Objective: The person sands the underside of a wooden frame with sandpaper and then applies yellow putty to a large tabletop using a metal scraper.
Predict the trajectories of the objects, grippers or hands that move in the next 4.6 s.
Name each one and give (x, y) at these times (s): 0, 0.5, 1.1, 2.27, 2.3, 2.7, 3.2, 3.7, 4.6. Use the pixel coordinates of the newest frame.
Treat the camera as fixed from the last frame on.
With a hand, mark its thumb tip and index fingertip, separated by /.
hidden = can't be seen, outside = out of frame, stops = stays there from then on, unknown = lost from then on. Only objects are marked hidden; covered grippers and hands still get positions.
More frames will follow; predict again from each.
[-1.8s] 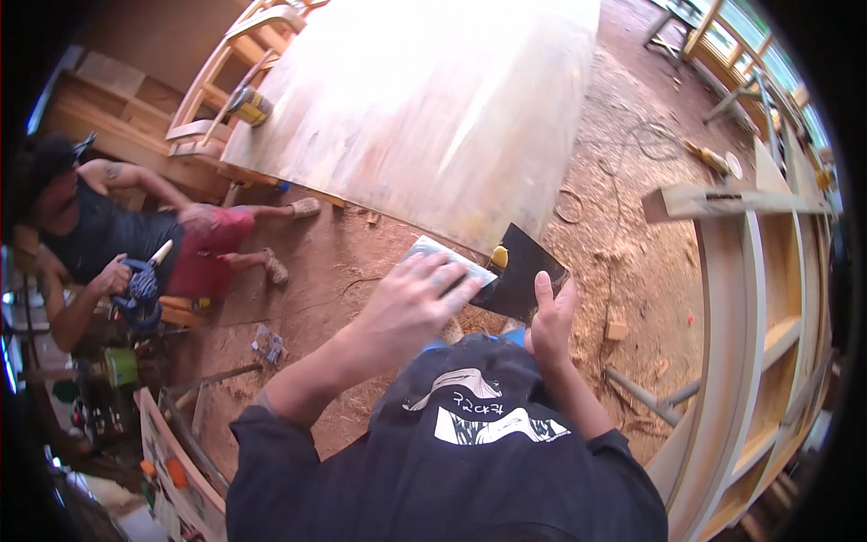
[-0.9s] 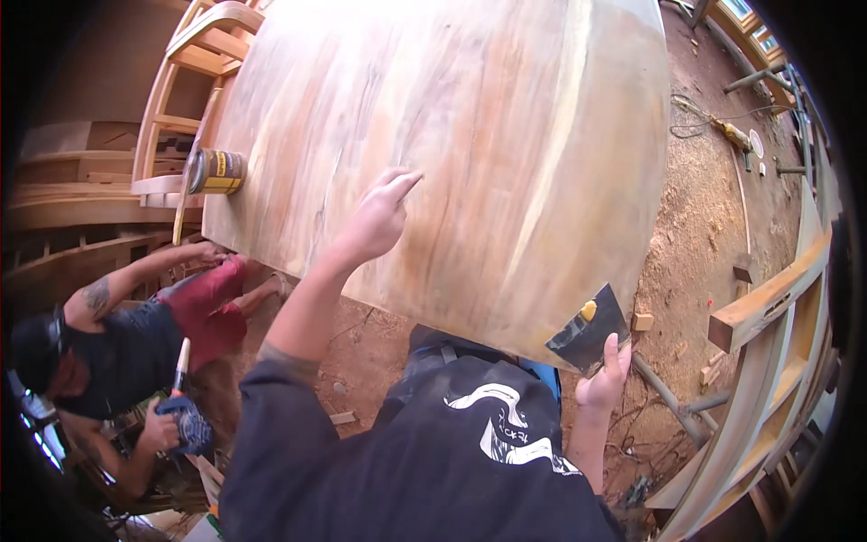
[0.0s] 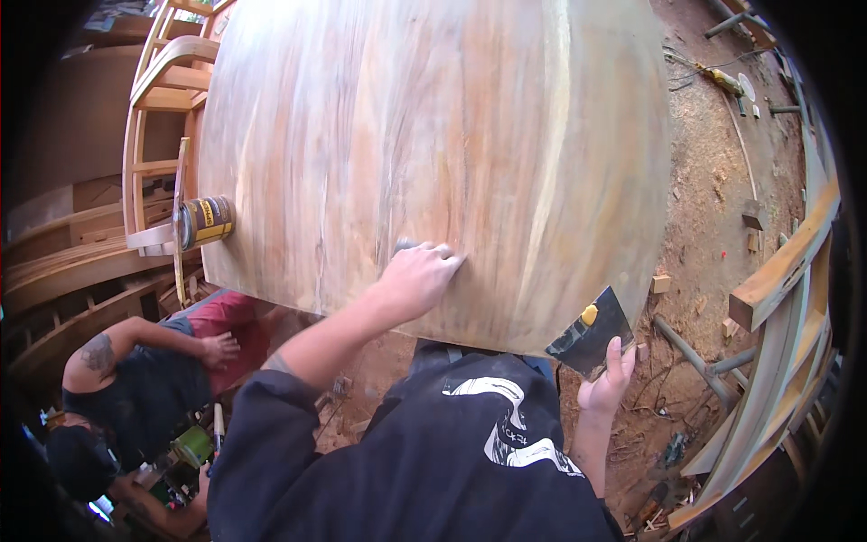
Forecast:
silver metal scraper: (423, 252) (451, 115) (485, 116) (486, 26) (493, 44) (526, 233) (456, 44) (475, 32) outside
black scraper with yellow putty: (591, 333) (580, 354) (580, 358) (581, 345) (581, 344) (576, 289) (601, 278) (574, 318) (588, 324)
left hand: (438, 249)/(451, 234) (464, 134)/(482, 109) (475, 119)/(476, 119) (458, 26)/(482, 26) (466, 39)/(493, 41) (519, 267)/(567, 266) (440, 54)/(476, 58) (453, 32)/(483, 27) outside
right hand: (617, 336)/(619, 313) (604, 359)/(608, 338) (605, 362)/(608, 344) (606, 348)/(606, 331) (607, 346)/(605, 329) (600, 294)/(599, 283) (629, 291)/(628, 278) (601, 324)/(602, 309) (612, 326)/(610, 310)

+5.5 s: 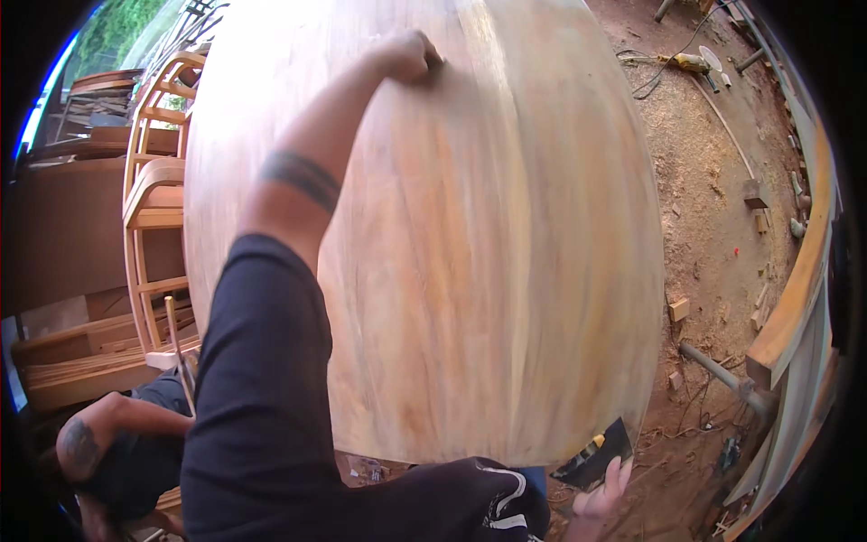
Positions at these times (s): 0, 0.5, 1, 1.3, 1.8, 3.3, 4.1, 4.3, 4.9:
silver metal scraper: (432, 57) (437, 306) (395, 31) (436, 118) hidden (458, 443) (524, 541) (530, 538) (533, 442)
black scraper with yellow putty: (595, 457) (598, 454) (605, 458) (605, 456) (600, 463) (598, 483) (600, 506) (594, 487) (548, 464)
left hand: (406, 65)/(428, 57) (455, 327)/(478, 296) (387, 52)/(399, 40) (428, 142)/(433, 132) (454, 406)/(460, 398) (466, 451)/(482, 431) outside/(538, 535) (521, 540)/(530, 527) (397, 433)/(400, 420)
right hand: (617, 453)/(620, 429) (625, 452)/(625, 419) (628, 456)/(630, 431) (631, 452)/(632, 425) (627, 460)/(627, 429) (621, 483)/(621, 463) (630, 509)/(629, 487) (625, 491)/(622, 464) (579, 463)/(564, 442)

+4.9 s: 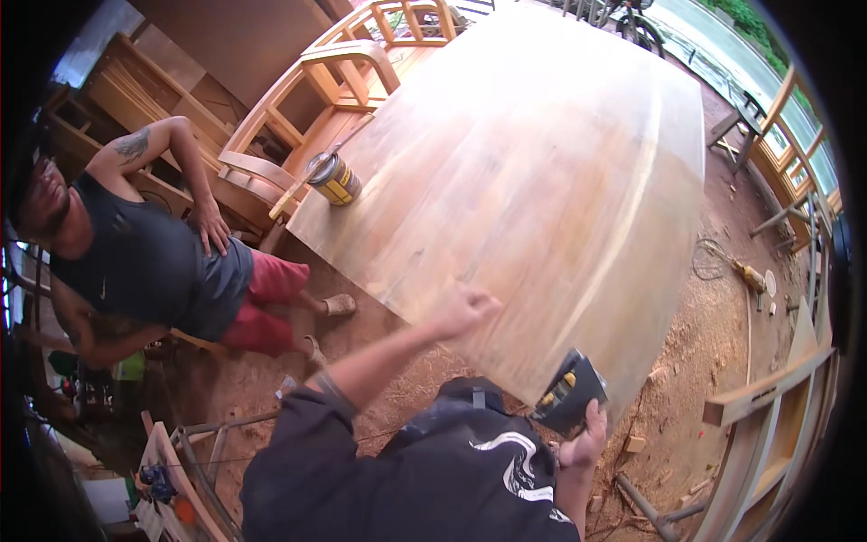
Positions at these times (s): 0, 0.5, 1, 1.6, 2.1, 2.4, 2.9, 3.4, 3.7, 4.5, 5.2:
silver metal scraper: (572, 369) (572, 369) (588, 377) (656, 485) (696, 501) (699, 509) (726, 487) (716, 507) (717, 505) (721, 486) (723, 469)
black scraper with yellow putty: (570, 396) (573, 395) (587, 405) (646, 503) (686, 517) (688, 525) (714, 501) (704, 520) (704, 519) (706, 522) (720, 483)
putty can with yellow label: (333, 179) (319, 201) (512, 133) (597, 145) (584, 147) stops
flat wooden stirring stick: (320, 165) (312, 169) (530, 99) (599, 134) (588, 125) stops
left hand: (498, 302)/(493, 305) (317, 190)/(313, 159) (521, 129)/(514, 90) (660, 181)/(654, 143) (705, 374)/(698, 399) (712, 378)/(690, 405) (702, 371)/(688, 400) (710, 368)/(701, 397) (704, 374)/(693, 402) (706, 428)/(700, 442) (704, 418)/(698, 424)
right hand: (596, 398)/(588, 383) (598, 395)/(594, 383) (611, 409)/(609, 395) (659, 514)/(660, 499) (695, 525)/(698, 510) (695, 535)/(697, 517) (721, 511)/(724, 497) (706, 530)/(713, 517) (707, 529)/(713, 515) (710, 529)/(712, 513) (721, 489)/(722, 473)

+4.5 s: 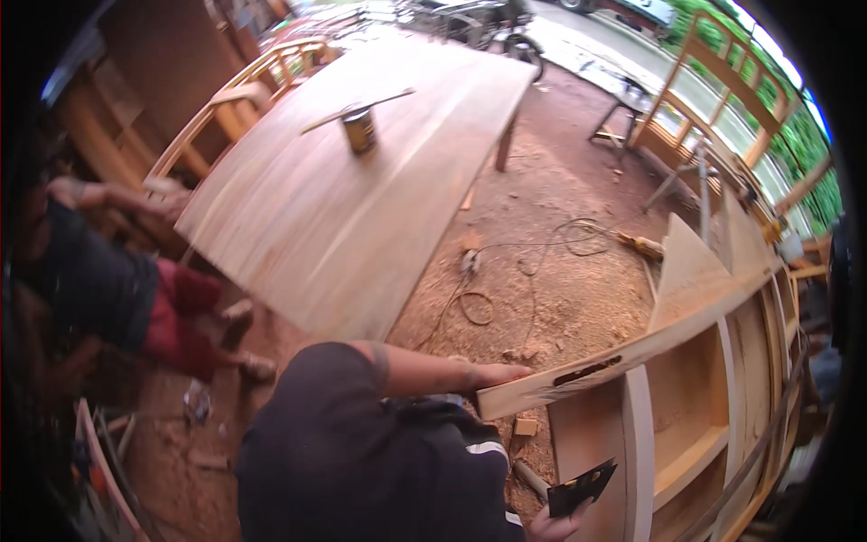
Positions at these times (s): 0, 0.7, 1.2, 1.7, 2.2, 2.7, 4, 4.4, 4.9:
silver metal scraper: (576, 437) (574, 415) (550, 374) (433, 395) (321, 401) (268, 366) (273, 226) (272, 217) (240, 195)
black scraper with yellow putty: (581, 489) (576, 434) (551, 389) (417, 388) (321, 434) (282, 401) (263, 240) (264, 230) (235, 219)
left hand: (532, 367)/(536, 389) (525, 355)/(526, 367) (521, 381)/(514, 392) (369, 329)/(402, 354) (301, 416)/(331, 402) (232, 398)/(269, 367) (242, 207)/(241, 193) (241, 209)/(235, 197) (221, 192)/(243, 191)
right hand: (590, 499)/(591, 478) (577, 440)/(577, 421) (554, 388)/(564, 376) (443, 398)/(443, 377) (342, 447)/(341, 430) (299, 402)/(294, 387) (269, 230)/(275, 229) (271, 219)/(276, 217) (245, 209)/(249, 206)

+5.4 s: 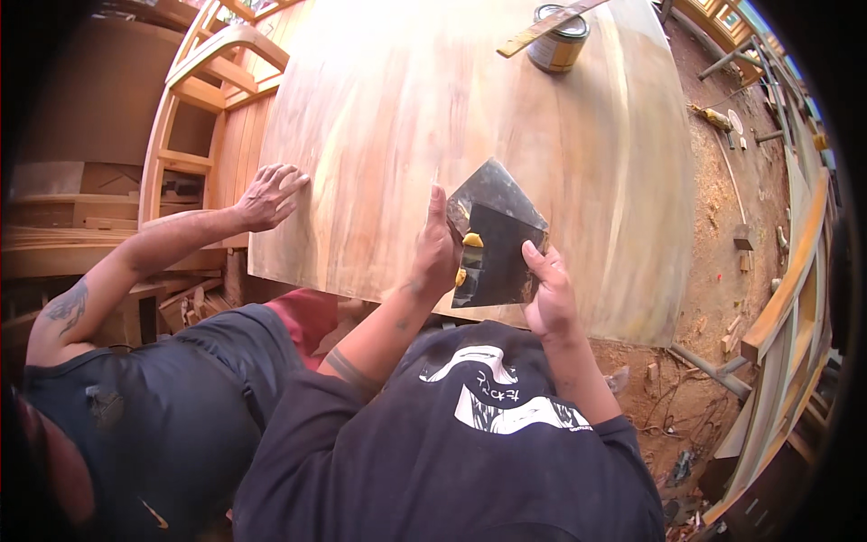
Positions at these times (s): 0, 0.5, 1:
silver metal scraper: (490, 198) (462, 227) (464, 299)
black scraper with yellow putty: (499, 259) (553, 276) (548, 259)
left hand: (438, 183)/(486, 187) (461, 238)/(466, 206) (445, 317)/(478, 300)
right hand: (528, 240)/(517, 226) (573, 263)/(564, 248) (573, 252)/(566, 241)

